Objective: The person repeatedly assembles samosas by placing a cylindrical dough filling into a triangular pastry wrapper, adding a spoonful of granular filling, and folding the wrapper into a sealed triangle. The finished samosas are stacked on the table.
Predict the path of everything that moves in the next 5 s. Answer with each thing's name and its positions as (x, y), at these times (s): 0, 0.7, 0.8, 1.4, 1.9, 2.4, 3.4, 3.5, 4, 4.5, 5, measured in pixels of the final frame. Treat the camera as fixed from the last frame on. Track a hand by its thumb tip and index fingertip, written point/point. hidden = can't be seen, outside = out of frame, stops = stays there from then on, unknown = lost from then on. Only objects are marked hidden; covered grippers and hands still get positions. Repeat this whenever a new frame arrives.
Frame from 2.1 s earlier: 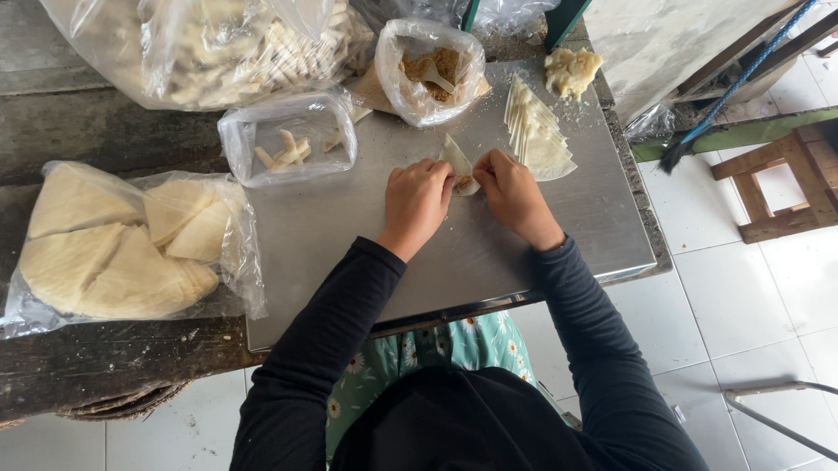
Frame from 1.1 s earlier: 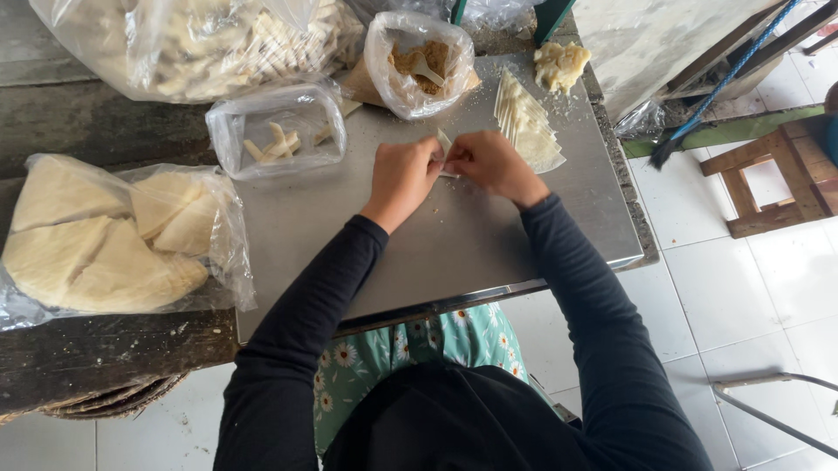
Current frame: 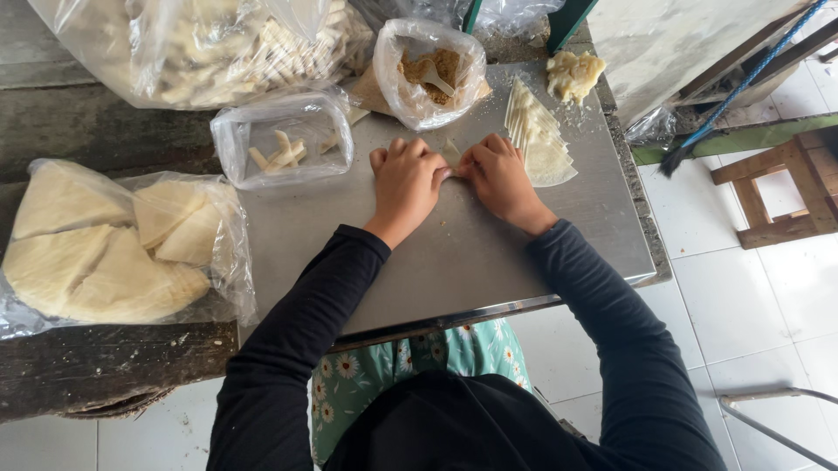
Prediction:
triangular pastry wrapper: (452, 161) (452, 168) (453, 171) (443, 147) (444, 143) (298, 117) hidden hidden hidden hidden hidden
triangular pastry wrapper: hidden hidden hidden hidden hidden hidden (545, 135) (569, 113) (454, 154) (458, 171) (459, 173)
left hand: (448, 172)/(443, 171) (446, 176)/(440, 175) (447, 179)/(438, 177) (431, 134)/(421, 121) (439, 147)/(437, 141) (288, 126)/(285, 125) (532, 158)/(529, 145) (530, 160)/(536, 144) (437, 148)/(434, 145) (449, 188)/(433, 159) (437, 179)/(432, 158)
right hand: (461, 171)/(464, 164) (463, 168)/(465, 164) (462, 171)/(468, 168) (447, 121)/(468, 108) (464, 160)/(455, 156) (515, 104)/(511, 98) (553, 147)/(556, 142) (588, 106)/(588, 108) (465, 171)/(461, 165) (457, 81)/(465, 73) (436, 57)/(442, 54)

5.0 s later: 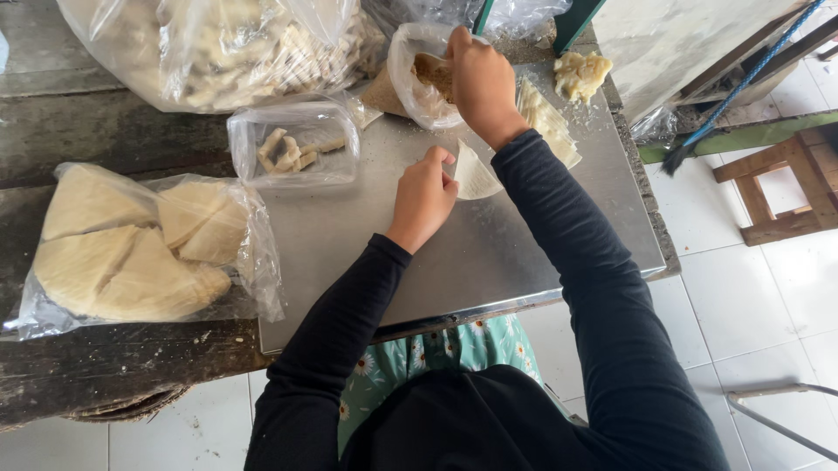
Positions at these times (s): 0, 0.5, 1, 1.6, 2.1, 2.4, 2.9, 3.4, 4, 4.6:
small plastic spoon: (454, 75) (460, 69) (471, 68) (482, 72) (492, 176) (492, 183) (490, 177) (519, 177) (447, 75) (447, 75)
left hand: (452, 181)/(448, 161) (450, 177)/(446, 160) (451, 180)/(446, 160) (452, 179)/(445, 162) (451, 187)/(447, 165) (451, 186)/(447, 165) (452, 186)/(444, 164) (454, 183)/(443, 164) (465, 187)/(459, 181) (471, 198)/(464, 192)
right hand: (452, 62)/(458, 59) (476, 67)/(473, 65) (496, 61)/(489, 57) (532, 73)/(522, 65) (527, 186)/(521, 176) (529, 205)/(521, 193) (527, 197)/(518, 185) (554, 194)/(547, 188) (487, 149)/(499, 140) (494, 184)/(501, 181)

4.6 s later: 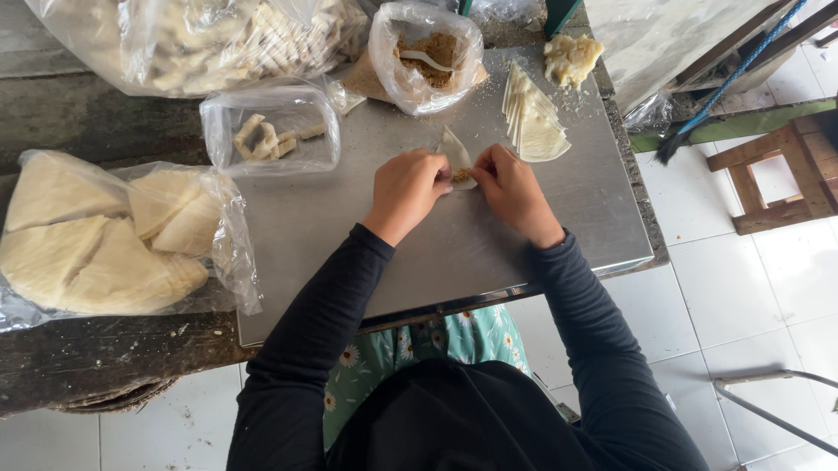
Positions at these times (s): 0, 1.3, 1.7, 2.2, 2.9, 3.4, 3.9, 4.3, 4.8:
triangular pastry wrapper: (458, 162) (452, 155) (447, 151) (448, 150) (446, 159) (449, 163) (446, 143) (442, 157) hidden
left hand: (450, 186)/(442, 180) (447, 171)/(438, 166) (441, 160)/(431, 160) (440, 154)/(434, 156) (440, 167)/(433, 163) (443, 168)/(434, 165) (440, 121)/(431, 117) (443, 157)/(422, 152) (358, 97)/(352, 93)
right hand: (474, 172)/(481, 168) (460, 168)/(462, 163) (451, 160)/(462, 155) (455, 156)/(462, 151) (455, 164)/(461, 158) (455, 166)/(460, 160) (451, 111)/(462, 102) (518, 168)/(530, 147) (528, 148)/(533, 140)

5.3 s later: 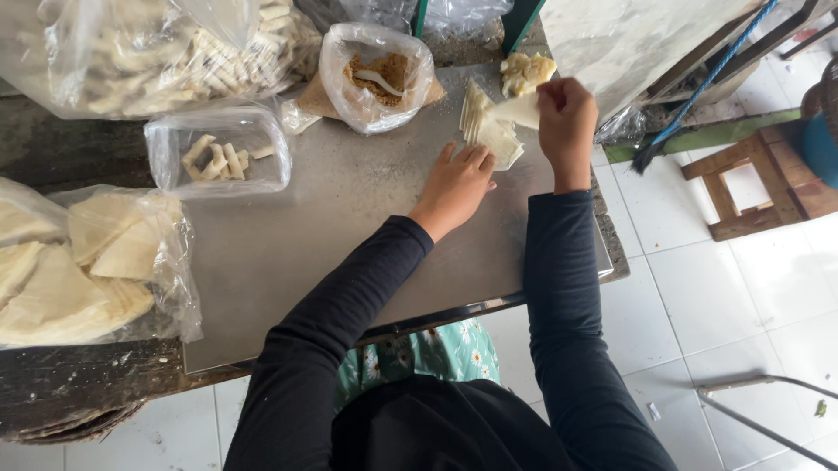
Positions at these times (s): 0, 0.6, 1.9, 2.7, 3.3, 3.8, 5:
triangular pastry wrapper: (520, 111) (408, 176) (410, 182) stops
small plastic spoon: (377, 80) (377, 80) (365, 75) (380, 76) (396, 85) (418, 81) (435, 194)
left hand: (493, 185)/(489, 159) (389, 170)/(385, 162) (395, 186)/(384, 166) (396, 191)/(385, 167) stops
right hand: (546, 93)/(543, 88) (405, 173)/(403, 164) (391, 78)/(393, 73) (387, 58)/(390, 57) (415, 67)/(412, 68) (459, 72)/(449, 73) (462, 226)/(452, 215)

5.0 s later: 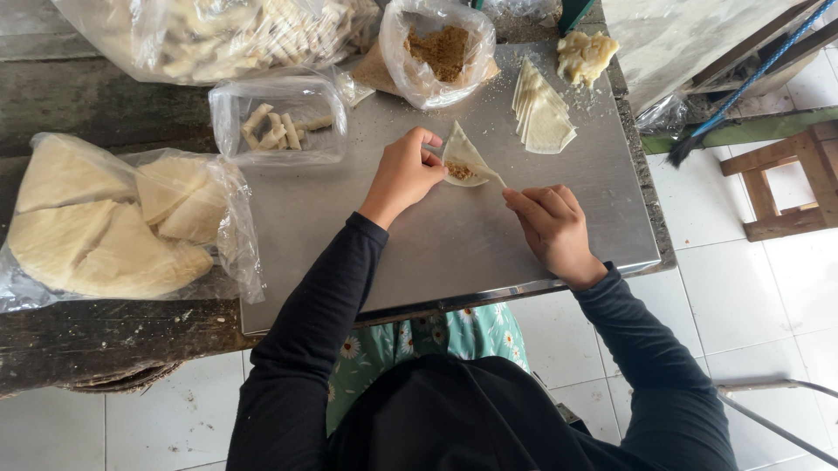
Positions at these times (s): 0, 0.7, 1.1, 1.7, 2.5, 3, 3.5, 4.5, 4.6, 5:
triangular pastry wrapper: (463, 161) (464, 161) (464, 157) (463, 157) (458, 151) (458, 145) stops
small plastic spoon: (487, 171) (433, 61) stops
left hand: (442, 169)/(436, 144) (452, 166)/(440, 144) (457, 166)/(444, 157) (456, 166)/(449, 163) (449, 178)/(449, 166) (453, 164)/(445, 160) (452, 167)/(445, 165) (452, 152)/(443, 151) stops
right hand: (515, 206)/(508, 193) (461, 86)/(467, 50) (488, 165)/(500, 155) (481, 167)/(486, 160) (466, 179)/(459, 165) (463, 168)/(460, 161) (460, 163)/(465, 156) (465, 149)/(470, 145) (462, 153)/(471, 148) (462, 154)/(464, 144)

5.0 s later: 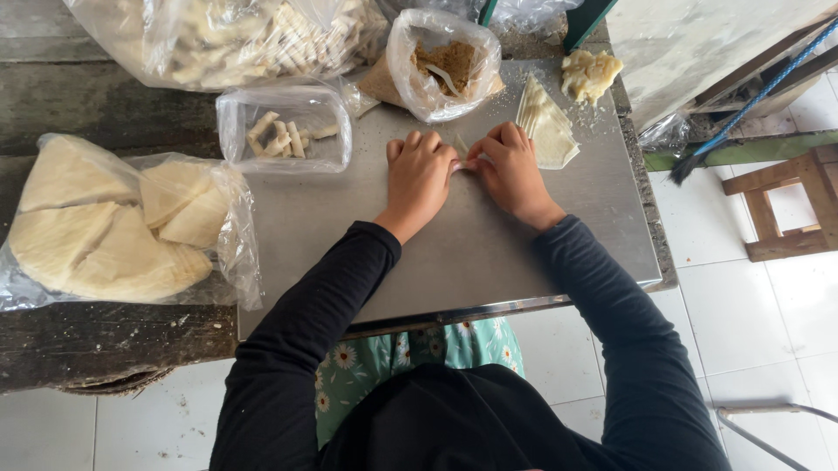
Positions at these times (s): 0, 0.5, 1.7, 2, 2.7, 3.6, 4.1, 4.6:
triangular pastry wrapper: (461, 157) (461, 164) (460, 148) (461, 143) hidden (311, 146) stops
triangular pastry wrapper: hidden hidden hidden hidden hidden (571, 92) (461, 171) (461, 169)
left hand: (458, 164)/(452, 166) (461, 173)/(455, 170) (448, 167)/(451, 138) (461, 150)/(451, 147) (319, 114)/(292, 108) (532, 175)/(535, 155) (449, 166)/(438, 163) (446, 175)/(435, 151)
right hand: (469, 166)/(472, 157) (467, 173)/(470, 164) (514, 153)/(468, 120) (581, 147)/(543, 141) (536, 162)/(541, 155) (579, 88)/(576, 84) (475, 127)/(476, 117) (453, 72)/(454, 69)

